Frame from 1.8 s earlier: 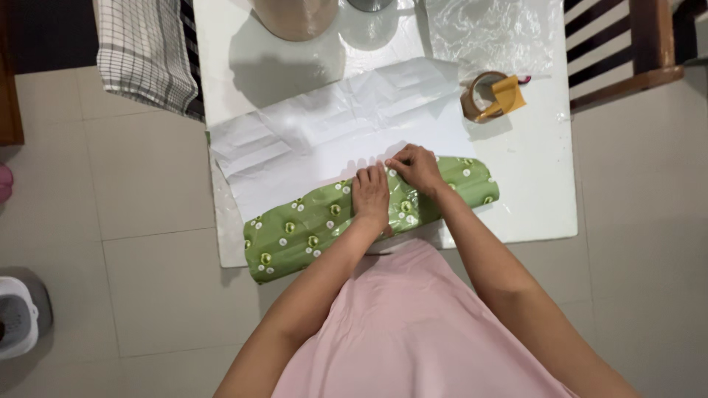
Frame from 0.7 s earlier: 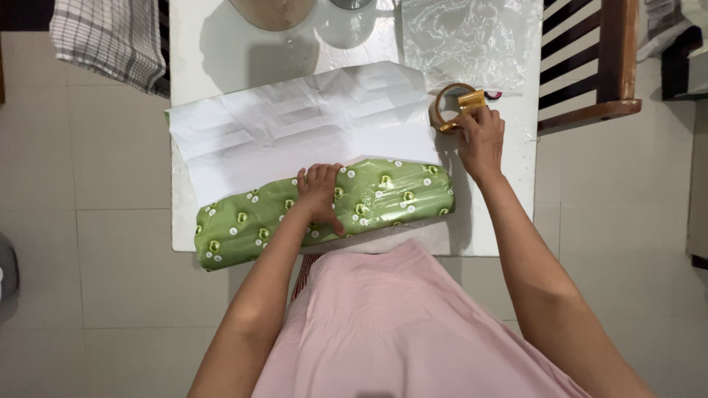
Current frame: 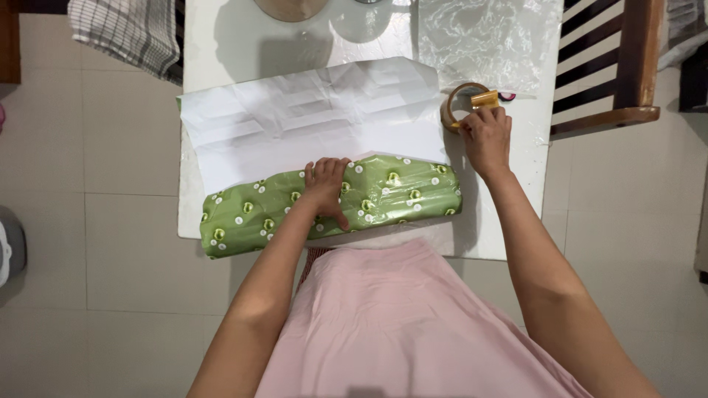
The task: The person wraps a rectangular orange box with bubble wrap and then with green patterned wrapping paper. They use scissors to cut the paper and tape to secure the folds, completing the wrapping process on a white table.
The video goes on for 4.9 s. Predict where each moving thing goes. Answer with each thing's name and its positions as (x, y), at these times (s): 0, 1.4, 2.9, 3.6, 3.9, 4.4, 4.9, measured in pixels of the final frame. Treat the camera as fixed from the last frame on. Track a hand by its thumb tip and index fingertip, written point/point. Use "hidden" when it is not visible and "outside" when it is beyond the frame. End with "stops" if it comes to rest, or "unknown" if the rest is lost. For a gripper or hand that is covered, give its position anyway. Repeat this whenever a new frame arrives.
small piece of brown tape: (458, 124) (348, 166) (347, 169) (350, 169) (352, 167) stops
left hand: (344, 228)/(346, 159) (342, 232)/(343, 164) (342, 233)/(343, 166) (342, 233)/(343, 165) (344, 233)/(343, 166) (303, 181)/(306, 177) (296, 180)/(298, 179)
right hand: (461, 131)/(463, 126) (357, 164)/(353, 159) (350, 170)/(354, 169) (350, 177)/(349, 167) (352, 177)/(352, 168) stops

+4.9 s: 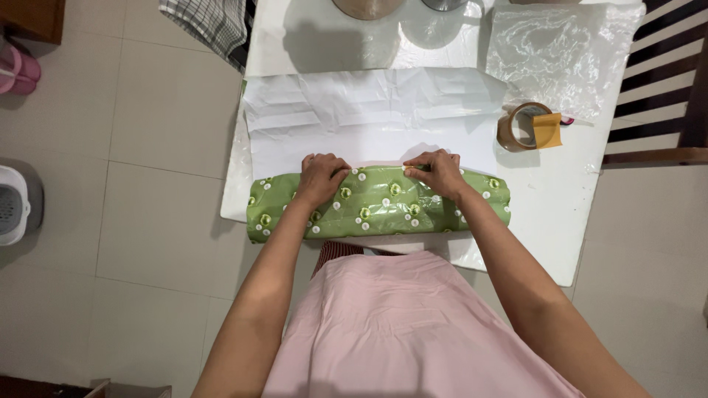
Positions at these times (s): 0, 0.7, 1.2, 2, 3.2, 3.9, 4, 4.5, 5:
small piece of brown tape: (412, 167) (414, 168) (415, 165) (424, 164) (431, 170) stops
large piece of brown tape: (547, 129) (547, 129) (547, 129) (547, 129) (539, 133) (543, 152) (533, 167) (524, 188) (517, 192)
left hand: (347, 171)/(347, 171) (388, 175)/(385, 175) (368, 169)/(361, 172) (410, 170)/(416, 152) (465, 162)/(470, 148) (527, 172)/(509, 130) (532, 185)/(511, 136) (508, 181)/(504, 171) (498, 183)/(497, 177)
right hand: (405, 174)/(406, 166) (406, 174)/(406, 166) (406, 172)/(406, 165) (406, 173)/(405, 165) (539, 140)/(544, 147) (544, 158)/(554, 163) (526, 173)/(538, 177) (516, 186)/(531, 184) (518, 190)/(518, 189)

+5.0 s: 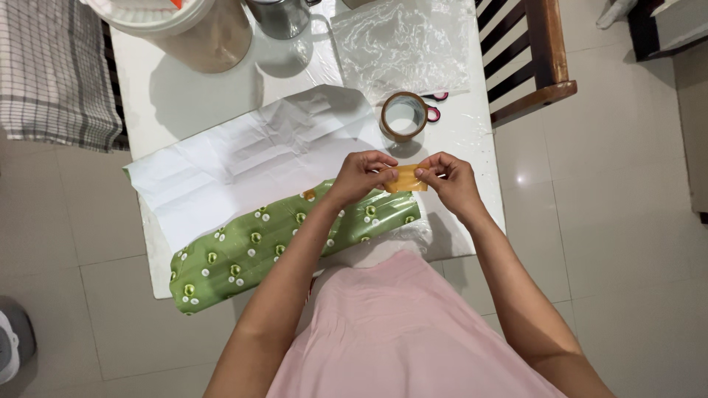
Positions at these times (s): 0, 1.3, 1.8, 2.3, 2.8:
large piece of brown tape: (406, 178) (376, 187) (370, 175) (375, 165) (375, 159)
scissors with pink and black handles: (433, 104) (433, 104) (433, 104) (433, 100) (456, 145)
left hand: (395, 173)/(396, 166) (377, 181)/(376, 183) (368, 168)/(364, 173) (370, 160)/(368, 165) (370, 158)/(367, 160)
right hand: (417, 171)/(419, 169) (392, 176)/(395, 173) (432, 138)/(438, 129) (434, 117)/(440, 99) (461, 164)/(473, 160)

